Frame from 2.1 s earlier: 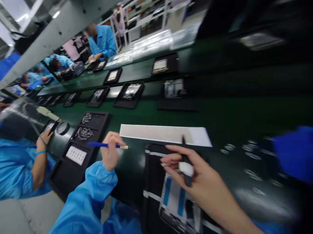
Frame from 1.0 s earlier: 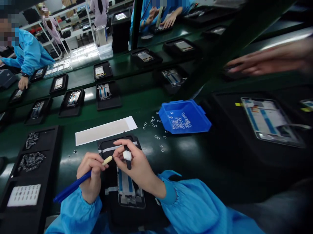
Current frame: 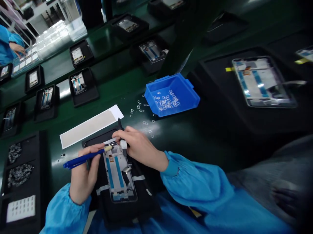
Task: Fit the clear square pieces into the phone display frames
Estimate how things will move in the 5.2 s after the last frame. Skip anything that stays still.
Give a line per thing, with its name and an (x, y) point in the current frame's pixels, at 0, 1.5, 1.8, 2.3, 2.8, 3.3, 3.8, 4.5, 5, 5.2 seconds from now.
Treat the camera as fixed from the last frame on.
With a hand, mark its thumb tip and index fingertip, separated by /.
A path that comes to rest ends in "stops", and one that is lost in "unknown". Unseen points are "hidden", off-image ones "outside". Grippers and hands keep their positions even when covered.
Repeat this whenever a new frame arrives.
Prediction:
blue pen tool with cream tip: (88, 157) (104, 158) (101, 156) (106, 162) (71, 162) (101, 164) (105, 124) (106, 124) (90, 117) (95, 141)
black tweezers with white wrap: (123, 140) (124, 143) (123, 143) (124, 143) (123, 144) (131, 133) (127, 103) (120, 105) (141, 125) (131, 145)
left hand: (97, 154)/(97, 150) (108, 154)/(110, 150) (107, 153)/(108, 148) (109, 156)/(113, 153) (89, 153)/(90, 152) (99, 160)/(110, 150) (108, 123)/(114, 119) (106, 124)/(114, 120) (98, 119)/(101, 116) (105, 138)/(105, 142)
right hand: (122, 142)/(112, 141) (116, 146)/(112, 141) (116, 146)/(112, 140) (116, 146)/(112, 141) (118, 145)/(111, 140) (123, 130)/(115, 125) (116, 103)/(117, 106) (115, 107)/(118, 108) (125, 121)/(133, 126) (119, 142)/(126, 149)

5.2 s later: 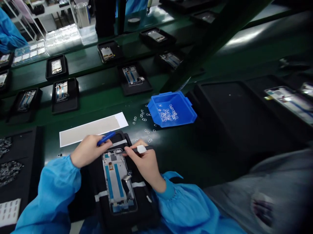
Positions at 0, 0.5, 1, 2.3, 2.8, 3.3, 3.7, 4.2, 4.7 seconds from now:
blue pen tool with cream tip: (99, 142) (105, 145) (110, 146) (83, 208) (65, 98) (55, 133) (39, 191) (61, 206) (53, 172)
black tweezers with white wrap: (138, 150) (137, 149) (137, 148) (147, 172) (151, 149) (146, 149) (149, 148) (144, 148) (140, 158)
white-taped black tray with phone display frame: (121, 184) (121, 184) (121, 184) (115, 192) (82, 96) (75, 93) stops
black tray with phone display frame: (65, 96) (65, 96) (65, 96) (65, 96) (65, 96) (77, 135) (88, 170) (122, 189) (121, 180)
left hand: (111, 140)/(108, 145) (114, 146)/(109, 152) (113, 148)/(110, 149) (89, 197)/(83, 175) (71, 96)/(68, 97) unknown
right hand: (126, 146)/(131, 154) (125, 145)/(129, 152) (125, 146)/(129, 153) (137, 163)/(137, 169) (144, 142)/(138, 136) (138, 142)/(132, 137) (143, 140)/(137, 133) (131, 145)/(135, 134) (118, 153)/(116, 142)

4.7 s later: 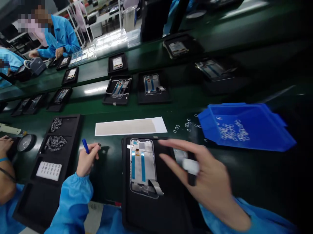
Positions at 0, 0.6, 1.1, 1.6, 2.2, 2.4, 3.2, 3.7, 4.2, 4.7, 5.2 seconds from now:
blue pen tool with cream tip: (88, 152) (102, 158) (91, 149) (104, 172) (108, 168) (114, 155) (118, 147) (125, 154) (135, 151) (144, 153) (106, 124)
black tweezers with white wrap: (191, 165) (128, 151) (140, 148) (143, 156) (154, 154) (161, 153) (159, 147) (164, 157) (163, 156) (163, 157) (176, 156)
left hand: (99, 145)/(99, 146) (112, 148)/(113, 155) (97, 143)/(101, 146) (105, 165)/(116, 169) (111, 158)/(118, 167) (111, 142)/(114, 158) (125, 147)/(122, 146) (130, 154)/(129, 149) (141, 153)/(141, 149) (149, 152)/(150, 149) (117, 125)/(115, 122)
right hand: (159, 153)/(161, 141) (118, 151)/(113, 144) (131, 152)/(125, 142) (134, 159)/(126, 144) (141, 156)/(138, 144) (150, 154)/(148, 143) (157, 145)/(148, 138) (159, 155)/(151, 144) (158, 156)/(152, 145) (158, 156)/(151, 145) (172, 147)/(163, 140)

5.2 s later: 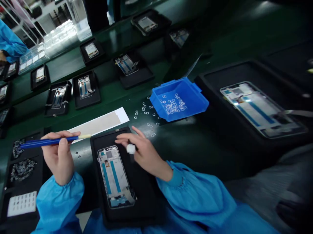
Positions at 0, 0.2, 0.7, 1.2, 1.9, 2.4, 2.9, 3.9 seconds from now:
blue pen tool with cream tip: (55, 141) (94, 122) (107, 123) (105, 122) (98, 145) (102, 146) (106, 144) (75, 200)
black tweezers with white wrap: (131, 147) (147, 110) (127, 107) (142, 107) (124, 144) (125, 144) (125, 146) (155, 148)
black tray with phone display frame: (123, 177) (123, 177) (123, 177) (123, 177) (123, 177) (123, 177) (123, 177) (110, 169)
left hand: (69, 137)/(65, 135) (97, 123)/(102, 120) (111, 124)/(117, 121) (107, 121)/(113, 118) (108, 144)/(105, 149) (108, 145)/(106, 149) (108, 146)/(108, 145) (79, 180)/(78, 163)
right hand: (126, 140)/(118, 136) (134, 110)/(128, 108) (121, 109)/(124, 110) (127, 107)/(133, 112) (114, 142)/(120, 148) (114, 142)/(120, 148) (115, 145)/(121, 151) (152, 139)/(141, 137)

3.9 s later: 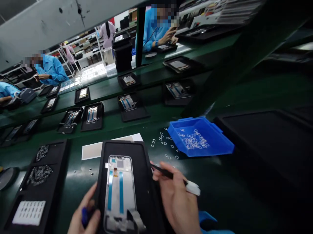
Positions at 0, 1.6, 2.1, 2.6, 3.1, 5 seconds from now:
blue pen tool with cream tip: (86, 218) (131, 115) (124, 116) (123, 116) (118, 112) outside
black tweezers with white wrap: (177, 178) (179, 187) (169, 183) (168, 184) (167, 185) (168, 190)
black tray with phone display frame: (126, 192) (115, 110) (111, 110) (110, 110) (107, 109) (90, 119)
left hand: (93, 195)/(92, 178) (131, 117)/(131, 113) (127, 115)/(128, 115) (125, 115)/(125, 114) (122, 113)/(121, 110) outside/(115, 231)
right hand: (174, 168)/(161, 164) (164, 177)/(160, 174) (153, 174)/(154, 167) unknown

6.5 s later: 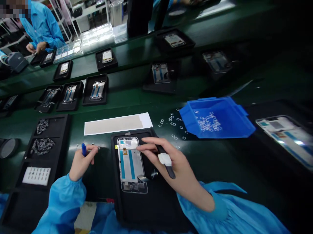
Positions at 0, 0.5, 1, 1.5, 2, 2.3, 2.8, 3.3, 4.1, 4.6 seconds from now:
blue pen tool with cream tip: (85, 151) (116, 158) (104, 170) (115, 174) (115, 150) (106, 139) (117, 138) (123, 141) (127, 152) (123, 152)
black tweezers with white wrap: (164, 158) (163, 172) (157, 173) (167, 157) (173, 155) (176, 140) (149, 145) stops
left hand: (98, 147)/(98, 150) (129, 147)/(126, 155) (96, 173)/(116, 174) (126, 166)/(128, 168) (121, 149)/(120, 148) (115, 140)/(105, 135) (124, 139)/(122, 134) (129, 141)/(128, 137) (132, 148)/(134, 145) (129, 148)/(131, 147)
right hand: (145, 151)/(141, 142) (140, 162)/(139, 156) (139, 164)/(137, 155) (145, 154)/(149, 144) (155, 149)/(159, 143) (173, 135)/(169, 131) (140, 142)/(138, 137) (142, 142)/(138, 136) stops

